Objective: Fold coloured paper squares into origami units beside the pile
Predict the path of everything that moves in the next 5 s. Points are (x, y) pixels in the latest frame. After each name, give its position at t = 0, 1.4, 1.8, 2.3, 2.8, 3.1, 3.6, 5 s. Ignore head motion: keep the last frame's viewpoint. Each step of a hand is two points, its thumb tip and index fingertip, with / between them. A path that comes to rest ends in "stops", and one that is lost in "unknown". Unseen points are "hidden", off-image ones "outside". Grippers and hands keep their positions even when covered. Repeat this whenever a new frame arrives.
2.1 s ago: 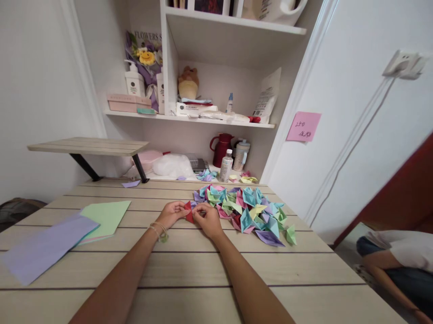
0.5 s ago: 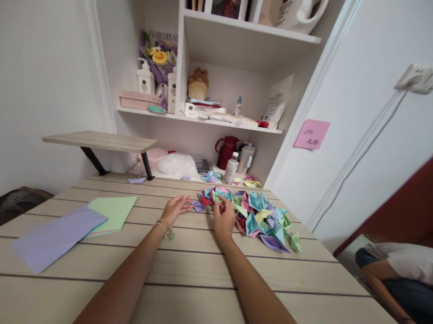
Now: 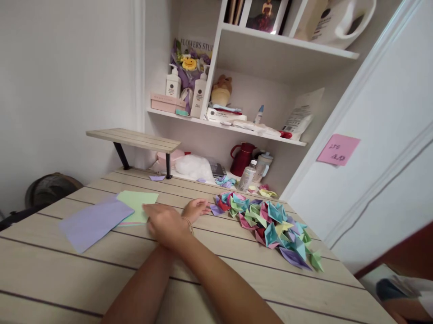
purple paper sheet: (96, 222) (211, 215) (223, 214) (216, 202) (218, 201) (218, 200) (212, 203) (214, 201)
left hand: (207, 202)/(207, 202) (203, 199)/(205, 196) (214, 215)/(213, 202) (213, 207)/(208, 202) (206, 199)/(199, 194) (205, 199)/(201, 196) (212, 207)/(211, 199) (213, 206)/(210, 207)
right hand: (150, 222)/(141, 209) (231, 215)/(225, 211) (238, 215)/(234, 208) (226, 209)/(224, 210) (232, 207)/(234, 200) (232, 208)/(227, 201) (215, 223)/(215, 206) (222, 214)/(220, 211)

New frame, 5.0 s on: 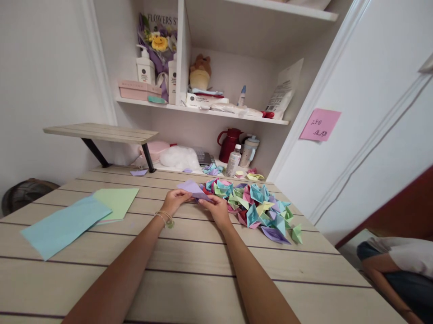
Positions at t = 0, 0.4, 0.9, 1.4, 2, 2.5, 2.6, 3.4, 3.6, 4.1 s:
left hand: (192, 195)/(191, 197) (194, 198)/(193, 197) (195, 202)/(193, 193) (195, 199)/(192, 198) (195, 200)/(181, 181) (196, 199)/(186, 187) (195, 198)/(185, 186) (190, 193)/(191, 187) (190, 193)/(187, 183) (193, 197)/(191, 185)
right hand: (201, 202)/(201, 199) (205, 198)/(204, 200) (204, 204)/(203, 196) (202, 200)/(203, 203) (204, 201)/(209, 192) (205, 198)/(209, 189) (206, 197)/(208, 189) (203, 199)/(209, 186) (200, 203)/(214, 184) (200, 205)/(202, 189)

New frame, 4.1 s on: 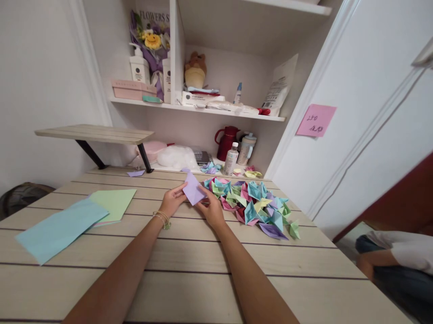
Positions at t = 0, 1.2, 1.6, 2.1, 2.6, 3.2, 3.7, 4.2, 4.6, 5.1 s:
purple paper sheet: (194, 190) (195, 191) (195, 191) (193, 192) (195, 196) (197, 198) (197, 206) (191, 205) (193, 200) (192, 199)
left hand: (191, 196)/(189, 184) (195, 202)/(193, 199) (194, 200)/(192, 198) (189, 194)/(189, 194) (190, 195)/(193, 196) (190, 195)/(192, 195) (193, 197)/(194, 200) (192, 196)/(191, 198) (192, 197)/(188, 187) (192, 200)/(191, 194)
right hand: (197, 204)/(199, 188) (203, 198)/(211, 188) (204, 195)/(208, 185) (209, 191)/(200, 191) (203, 195)/(205, 188) (203, 198)/(202, 195) (203, 203)/(198, 198) (198, 209)/(194, 201) (199, 207)/(195, 195) (195, 208)/(195, 194)

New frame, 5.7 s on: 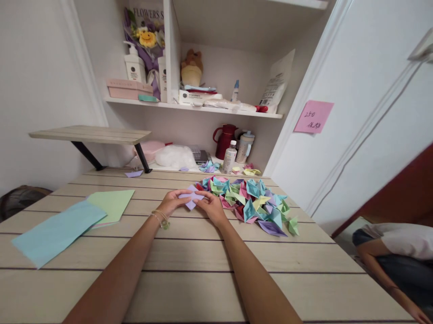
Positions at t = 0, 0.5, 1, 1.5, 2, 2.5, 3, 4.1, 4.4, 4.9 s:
right hand: (196, 202)/(195, 194) (199, 196)/(197, 194) (199, 196)/(197, 197) (196, 200)/(197, 200) (198, 198)/(201, 198) (197, 200)/(200, 193) (202, 195)/(201, 191) (200, 196)/(198, 192) stops

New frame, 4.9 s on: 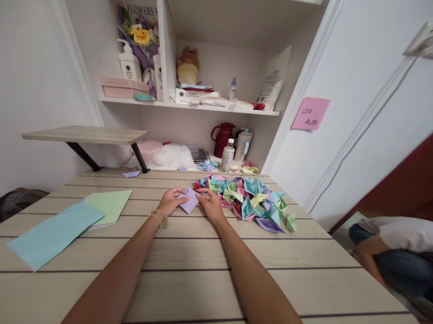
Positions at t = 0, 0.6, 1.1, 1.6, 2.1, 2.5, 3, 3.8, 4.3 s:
purple paper sheet: (189, 201) (196, 206) (193, 188) (193, 189) (191, 190) (192, 192) (189, 196) (191, 201) (191, 195)
left hand: (190, 199)/(185, 195) (190, 199)/(189, 197) (184, 191)/(184, 187) (191, 200)/(190, 198) (187, 195)/(184, 191) (190, 197)/(186, 193) (193, 203)/(190, 192) (190, 197)/(189, 195) (187, 194)/(184, 193)

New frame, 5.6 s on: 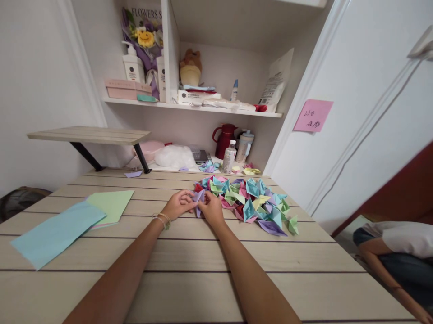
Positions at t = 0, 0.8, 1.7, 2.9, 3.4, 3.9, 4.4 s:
purple paper sheet: (200, 200) (194, 195) (194, 201) (190, 196) (193, 196) (193, 199) (193, 202)
left hand: (197, 204)/(195, 199) (188, 195)/(189, 195) (193, 201)/(191, 197) (187, 192)/(187, 192) (191, 196)/(192, 193) (191, 195)/(191, 195) (192, 198)/(192, 195)

